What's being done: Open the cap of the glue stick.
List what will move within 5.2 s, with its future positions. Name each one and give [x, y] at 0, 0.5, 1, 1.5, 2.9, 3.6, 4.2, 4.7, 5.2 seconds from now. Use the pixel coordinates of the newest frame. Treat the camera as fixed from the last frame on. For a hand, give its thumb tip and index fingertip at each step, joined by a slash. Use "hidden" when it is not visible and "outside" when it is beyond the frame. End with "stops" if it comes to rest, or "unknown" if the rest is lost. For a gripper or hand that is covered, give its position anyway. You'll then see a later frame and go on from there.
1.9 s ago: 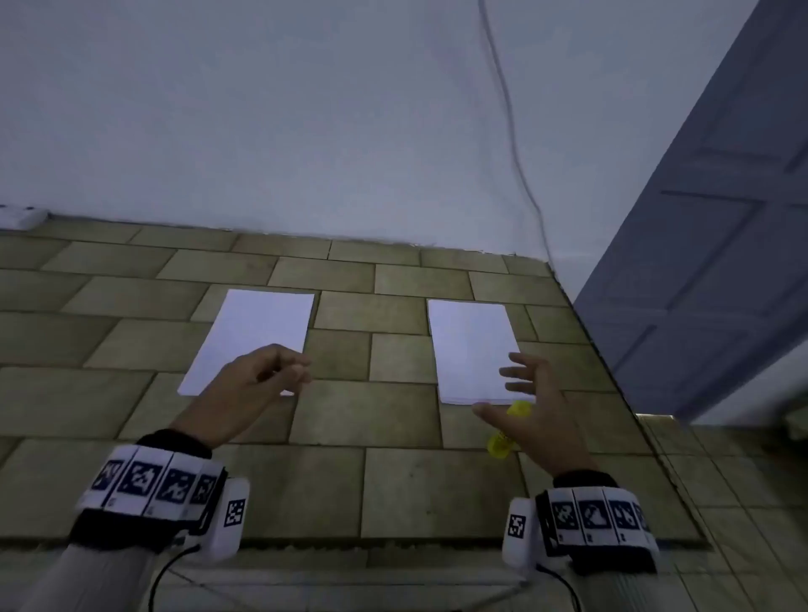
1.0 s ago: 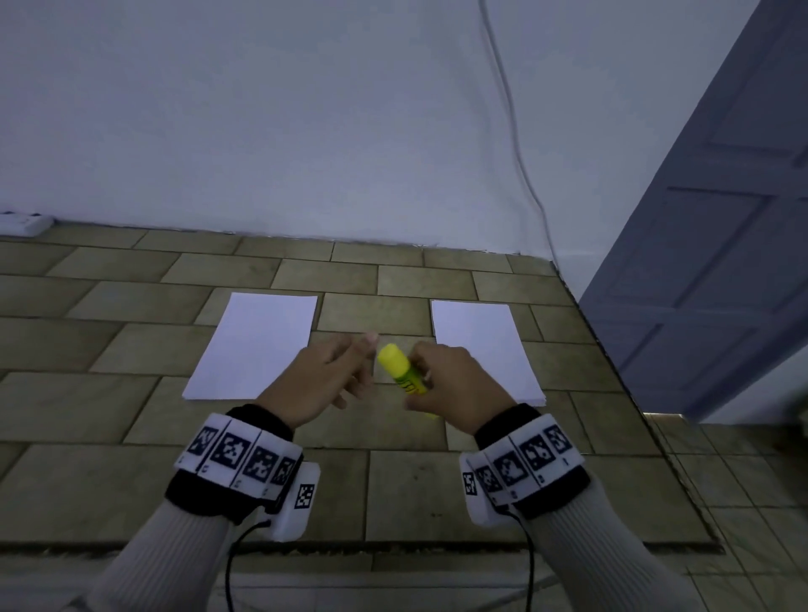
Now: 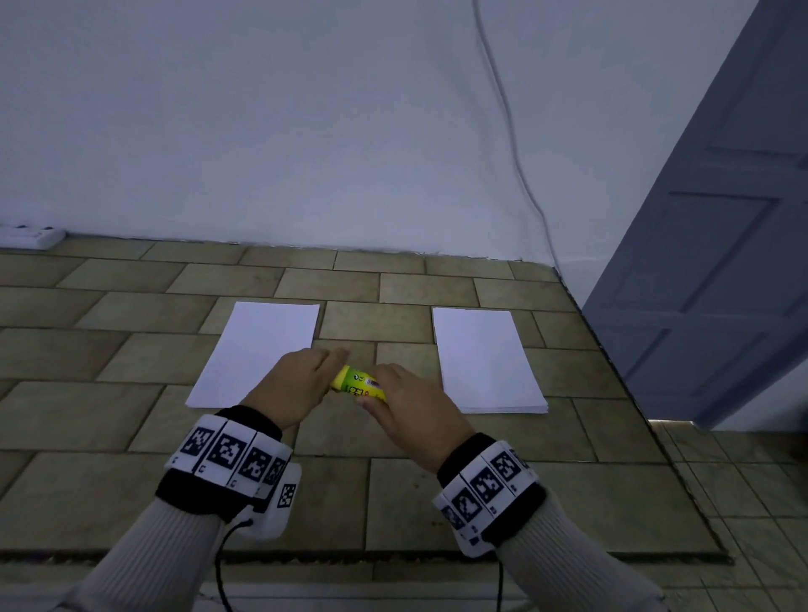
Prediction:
left hand: [334, 346]/[340, 367] [353, 331]/[329, 373] [358, 342]/[334, 371] [355, 328]/[337, 367] [343, 351]/[325, 383] [345, 356]/[324, 390] [345, 343]/[320, 385] [343, 355]/[321, 382] [350, 356]/[319, 387]
right hand: [357, 392]/[371, 380] [357, 396]/[372, 391] [368, 380]/[367, 401] [366, 379]/[366, 400] [348, 392]/[358, 416] [348, 398]/[360, 422] [344, 402]/[364, 412] [343, 398]/[364, 380] [344, 402]/[358, 405]

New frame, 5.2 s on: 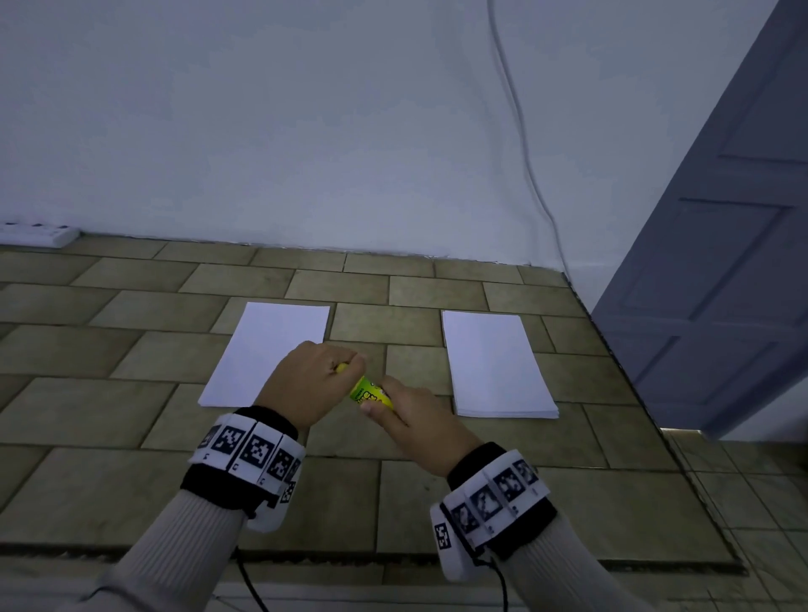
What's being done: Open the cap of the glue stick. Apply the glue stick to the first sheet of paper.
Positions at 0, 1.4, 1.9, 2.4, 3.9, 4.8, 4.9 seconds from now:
yellow glue stick: [371, 395] [374, 400] [372, 394] [421, 392] [401, 404] [383, 391] [387, 392]
yellow glue stick cap: [342, 368] hidden hidden [245, 312] [222, 476] stops
left hand: [365, 357]/[333, 387] [358, 346]/[335, 381] [345, 385]/[334, 389] [235, 277]/[230, 317] [320, 389]/[303, 383] [370, 379]/[373, 375] [372, 379]/[375, 375]
right hand: [358, 403]/[371, 407] [367, 399]/[371, 421] [366, 404]/[382, 388] [415, 403]/[421, 412] [394, 410]/[394, 411] [413, 401]/[403, 412] [421, 393]/[403, 427]

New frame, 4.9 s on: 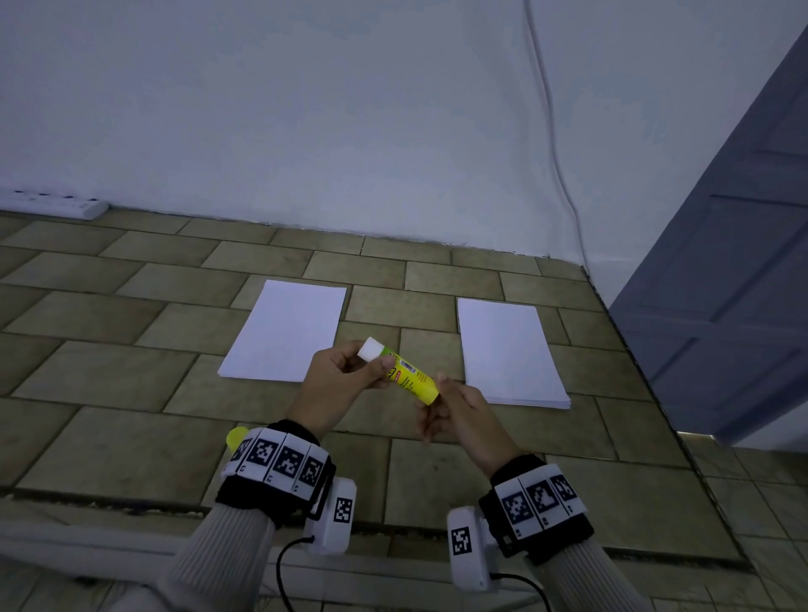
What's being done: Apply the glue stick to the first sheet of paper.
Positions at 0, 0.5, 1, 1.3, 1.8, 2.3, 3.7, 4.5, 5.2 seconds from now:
yellow glue stick: [401, 371] [405, 367] [404, 362] [407, 363] [410, 366] [407, 371] [406, 378] [446, 371] [512, 348]
white paper sheet: [287, 329] [287, 329] [287, 329] [287, 329] [287, 329] [287, 329] [287, 329] [289, 328] [415, 356]
left hand: [388, 358]/[390, 354] [391, 353]/[394, 350] [389, 345]/[391, 347] [395, 347]/[395, 346] [395, 351]/[396, 350] [393, 358]/[396, 356] [399, 364]/[393, 363] [314, 378]/[281, 355] [370, 405]/[376, 367]
right hand: [434, 375]/[415, 406] [438, 375]/[425, 410] [430, 382]/[428, 392] [431, 381]/[430, 382] [438, 377]/[429, 394] [440, 376]/[428, 413] [405, 400]/[413, 372] [441, 385]/[444, 376] [505, 361]/[509, 350]

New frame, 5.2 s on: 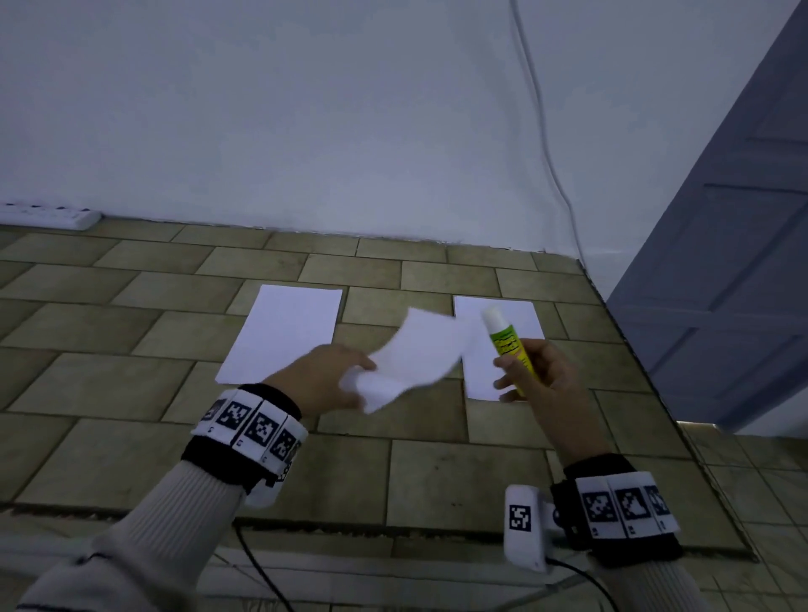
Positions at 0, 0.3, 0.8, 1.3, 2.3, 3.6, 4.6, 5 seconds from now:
yellow glue stick: [509, 344] [520, 360] [482, 385] [449, 415] [346, 368] [350, 408] [486, 415] [344, 448]
white paper sheet: [410, 357] [420, 439] [415, 454] [392, 497] stops
left hand: [368, 407]/[374, 368] [356, 468]/[383, 421] [338, 433]/[355, 406] [362, 475]/[355, 422] [371, 473]/[350, 425] [366, 470]/[340, 411] [367, 487]/[336, 410] [369, 488]/[342, 413]
right hand: [502, 358]/[505, 347] [516, 372]/[516, 361] [477, 399]/[479, 388] [444, 427]/[447, 409] [339, 389]/[350, 366] [339, 426]/[349, 414] [474, 425]/[484, 427] [335, 471]/[346, 450]

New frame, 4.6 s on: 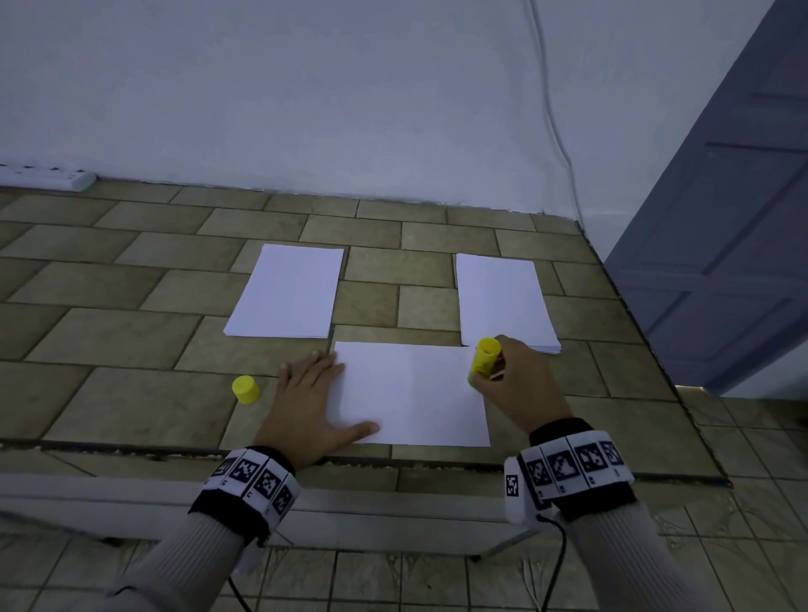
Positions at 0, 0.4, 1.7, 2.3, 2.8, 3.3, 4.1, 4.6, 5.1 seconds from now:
yellow glue stick: [485, 360] [351, 389] [435, 376] [331, 394] [345, 331] [396, 367] [402, 338] [463, 382] [473, 388]
left hand: [374, 424]/[341, 360] [376, 425]/[347, 362] [371, 431]/[343, 361] [372, 431]/[355, 369] [373, 436]/[337, 357] stops
right hand: [474, 369]/[483, 370] [343, 409]/[353, 390] [421, 392]/[427, 368] [332, 411]/[325, 375] [347, 349]/[353, 333] [389, 387]/[397, 375] [400, 358]/[407, 345] [455, 400]/[462, 392] [465, 407]/[465, 394]

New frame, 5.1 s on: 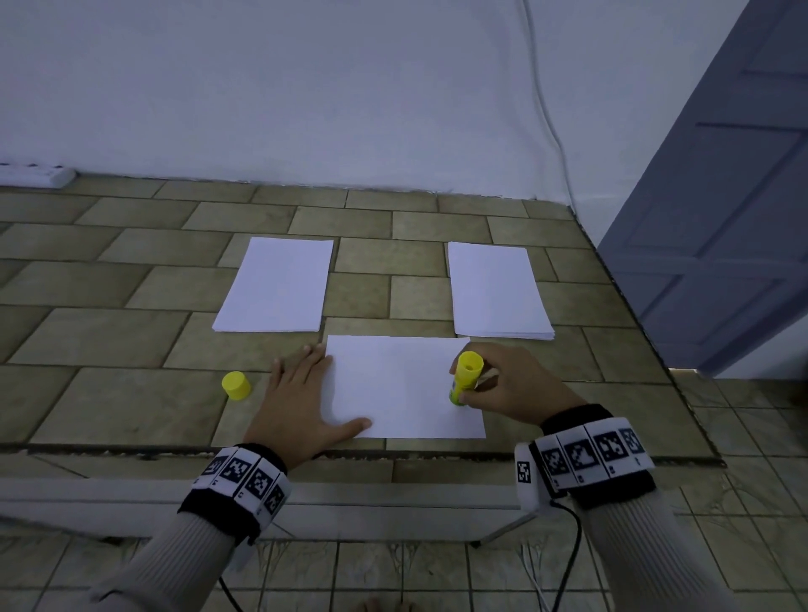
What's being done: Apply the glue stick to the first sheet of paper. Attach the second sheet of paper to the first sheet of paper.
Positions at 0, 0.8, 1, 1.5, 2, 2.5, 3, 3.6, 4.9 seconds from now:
yellow glue stick: [466, 377] [489, 352] [503, 358] [555, 335] stops
white paper sheet: [497, 289] [497, 289] [497, 289] [497, 289] [497, 289] [494, 282] [433, 268] [397, 356] [395, 381]
left hand: [366, 420]/[329, 354] [366, 419]/[328, 352] [365, 419]/[327, 352] [365, 417]/[325, 351] [358, 409]/[324, 351] [359, 406]/[325, 353] [341, 357]/[321, 332] [331, 361]/[340, 340] [333, 383]/[336, 368]
right hand: [459, 396]/[459, 383] [485, 354]/[497, 350] [502, 364]/[510, 356] [543, 341]/[564, 330] [482, 338]/[487, 346] [467, 323]/[482, 323] [456, 304]/[460, 284] [449, 386]/[441, 356] [463, 396]/[460, 376]

